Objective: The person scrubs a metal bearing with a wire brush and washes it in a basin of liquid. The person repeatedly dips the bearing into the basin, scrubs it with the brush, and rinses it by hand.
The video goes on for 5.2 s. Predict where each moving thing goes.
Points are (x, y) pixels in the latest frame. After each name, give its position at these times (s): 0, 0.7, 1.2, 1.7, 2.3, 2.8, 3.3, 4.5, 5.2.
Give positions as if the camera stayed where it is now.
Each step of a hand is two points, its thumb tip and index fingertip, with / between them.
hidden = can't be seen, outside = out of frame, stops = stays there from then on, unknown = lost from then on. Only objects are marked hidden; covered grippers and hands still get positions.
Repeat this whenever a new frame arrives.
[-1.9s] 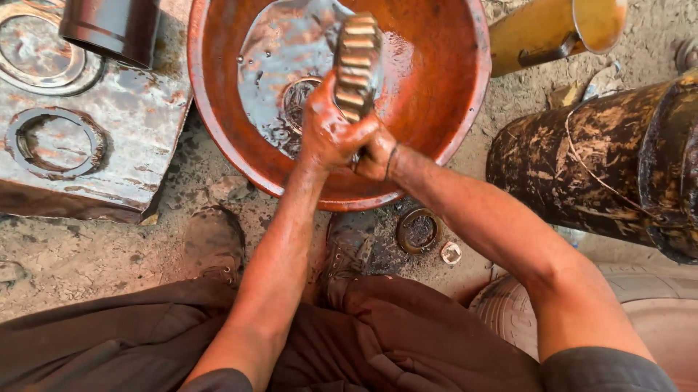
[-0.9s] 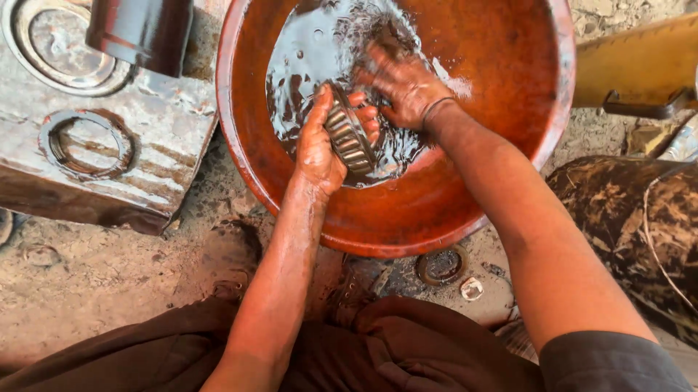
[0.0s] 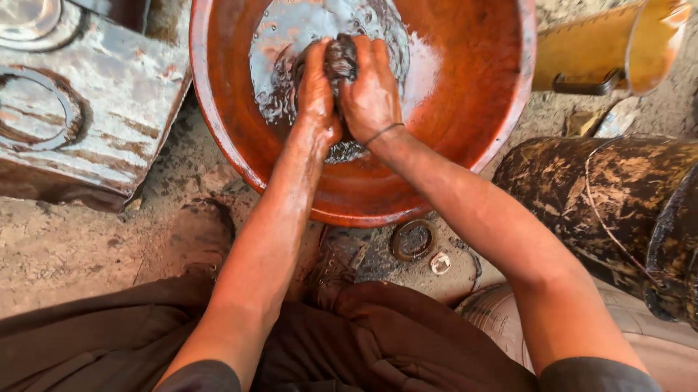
large tapered roller bearing: (336, 82) (360, 73) (322, 74) (390, 105) (411, 94) (412, 93) (382, 83) (331, 100) (332, 98)
dark wet rag: (341, 58) (396, 35) (372, 59) (393, 55) (413, 49) (434, 42) (391, 77) (341, 38) (329, 63)
left hand: (320, 48)/(344, 52) (391, 96)/(364, 74) (366, 107)/(349, 86) (395, 157)/(394, 126) (420, 158)/(427, 112) (425, 120)/(416, 114) (363, 96)/(371, 105) (289, 56)/(342, 66) (297, 51)/(316, 51)
right hand: (353, 71)/(357, 40) (376, 58)/(365, 30) (393, 87)/(364, 47) (386, 70)/(375, 62) (380, 104)/(370, 90) (393, 65)/(402, 34) (359, 84)/(351, 102) (354, 76)/(341, 48) (345, 89)/(343, 55)

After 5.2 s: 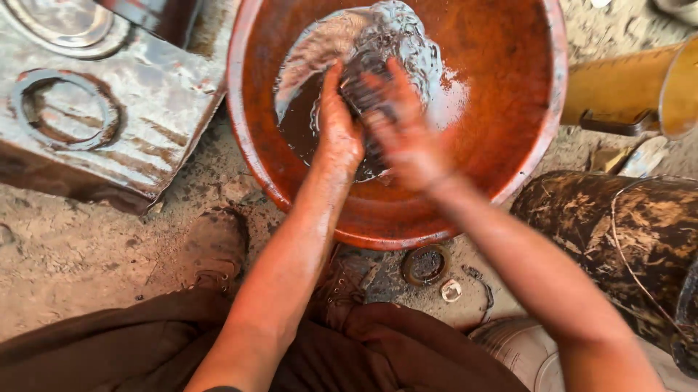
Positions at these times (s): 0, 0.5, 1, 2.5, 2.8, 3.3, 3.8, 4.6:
large tapered roller bearing: (363, 114) (348, 118) (333, 105) (347, 114) (353, 113) (353, 115) (354, 113) (354, 97)
dark wet rag: (368, 82) (388, 53) (390, 58) hidden (377, 47) (363, 45) (354, 58) (343, 161)
left hand: (334, 67)/(353, 68) (349, 82)/(354, 83) (327, 114)/(311, 87) (334, 118)/(330, 75) (344, 114)/(335, 72) (342, 110)/(336, 71) (338, 109)/(336, 77) (321, 88)/(329, 83)
right hand: (381, 108)/(383, 76) (386, 61)/(405, 48) (400, 96)/(390, 71) (395, 82)/(400, 77) (371, 73)/(374, 65) (373, 77)/(364, 69) (382, 78)/(375, 71) (343, 130)/(364, 113)

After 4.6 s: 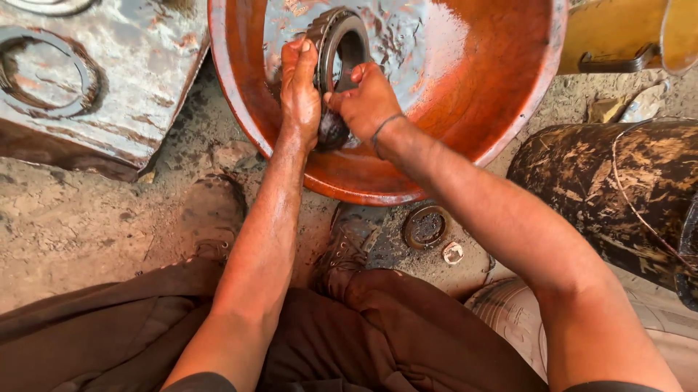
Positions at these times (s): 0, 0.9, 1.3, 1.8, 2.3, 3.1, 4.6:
large tapered roller bearing: (340, 57) (330, 67) (328, 67) (327, 58) (338, 69) (334, 79) (336, 69)
dark wet rag: (333, 128) (400, 50) (381, 46) (282, 61) (411, 75) (356, 49) (363, 41)
left hand: (303, 47)/(313, 43) (282, 47)/(296, 44) (277, 44)/(297, 41) (258, 49)/(273, 45) (294, 41)/(317, 58) (311, 44)/(324, 61) (289, 39)/(300, 26)
right hand: (330, 95)/(352, 75) (397, 78)/(398, 42) (398, 63)/(377, 44) (331, 96)/(284, 68) (405, 113)/(390, 86) (355, 58)/(358, 36) (359, 35)/(362, 32)

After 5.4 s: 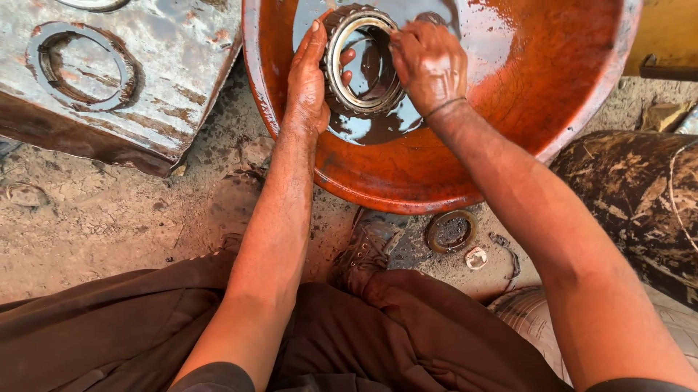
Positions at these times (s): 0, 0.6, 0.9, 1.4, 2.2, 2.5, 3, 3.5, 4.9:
dark wet rag: (428, 24) (416, 35) (410, 41) (400, 49) (392, 81) (387, 120) (421, 89) (417, 51) (433, 66)
left hand: (316, 31)/(326, 14) (315, 34)/(324, 16) (316, 35)/(321, 19) (313, 31)/(320, 16) (313, 36)/(322, 17) (318, 33)/(328, 16) (302, 36)/(317, 29) (314, 40)/(340, 50) (316, 38)/(328, 22)
right hand: (396, 38)/(399, 36) (395, 35)/(395, 31) (372, 14)/(371, 13) (378, 105)/(371, 113) (382, 16)/(391, 16) (387, 102)/(392, 110) (433, 93)/(427, 71) (430, 53)/(415, 11) (433, 73)/(465, 52)

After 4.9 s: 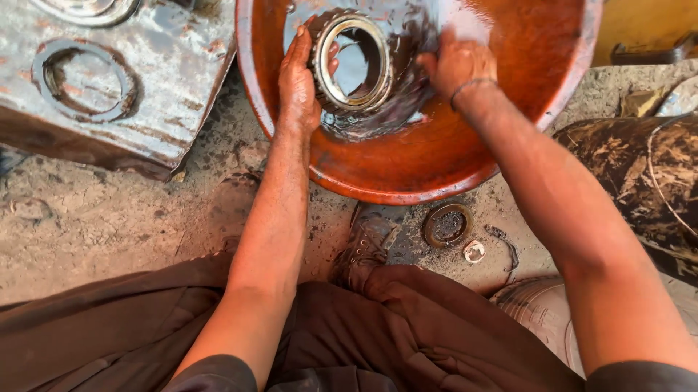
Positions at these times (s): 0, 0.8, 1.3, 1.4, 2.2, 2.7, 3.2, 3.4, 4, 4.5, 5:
large tapered roller bearing: (350, 62) (345, 66) (394, 88) (402, 87) (401, 54) (402, 72) (394, 79) (392, 67) (457, 56) (421, 46) (282, 38)
dark wet rag: (414, 60) (398, 67) (395, 64) (399, 45) (446, 61) (390, 32) (399, 21) (413, 100) (381, 76) stops
left hand: (301, 35)/(312, 21) (373, 89)/(366, 67) (414, 103)/(398, 92) (419, 121)/(396, 85) (391, 67)/(390, 63) (430, 102)/(412, 91) (431, 84)/(416, 84) (416, 76)/(409, 70) (329, 78)/(373, 83) (393, 53)/(391, 45) (276, 56)/(258, 39)
right hand: (414, 66)/(444, 45) (406, 67)/(387, 46) (398, 72)/(392, 54) (396, 64)/(393, 56) (412, 69)/(412, 43) (418, 56)/(405, 37) (393, 67)/(402, 12) (397, 83)/(397, 68) (492, 77)/outside (438, 92)/(435, 73) (408, 84)/(399, 79)

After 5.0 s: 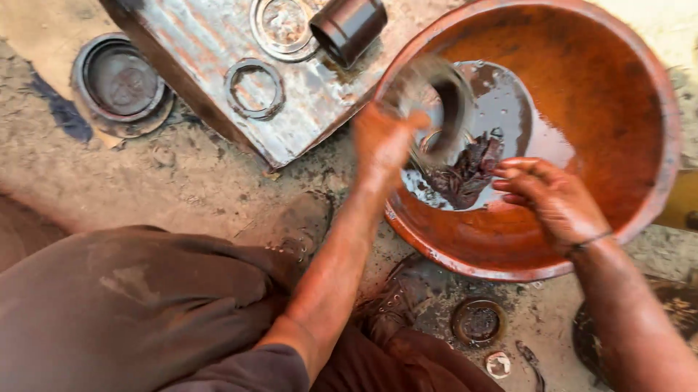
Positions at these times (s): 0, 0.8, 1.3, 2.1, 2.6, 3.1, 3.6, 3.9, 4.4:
large tapered roller bearing: (425, 111) (257, 22) stops
small tapered roller bearing: (461, 139) (461, 139) (444, 146) (450, 146) (444, 128) (441, 127) (460, 174) (505, 147) (516, 130)
dark wet rag: (467, 172) (467, 172) (503, 153) (464, 170) (504, 130) (457, 178) (491, 175) (532, 122) (475, 201)
left hand: (422, 122)/(413, 106) (335, 46)/(304, 27) (438, 172)/(433, 170) (445, 171)/(443, 156) (439, 158)/(437, 135) (454, 163)/(448, 143) (454, 197)/(451, 182) (494, 179)/(498, 166) (508, 164)/(507, 141)
right hand: (512, 177)/(501, 170) (483, 156)/(492, 140) (510, 167)/(523, 134) (469, 176)/(465, 156) (474, 163)/(489, 130) (469, 172)/(458, 160) (482, 172)/(476, 146) (492, 144)/(498, 128) (468, 154)/(450, 161)

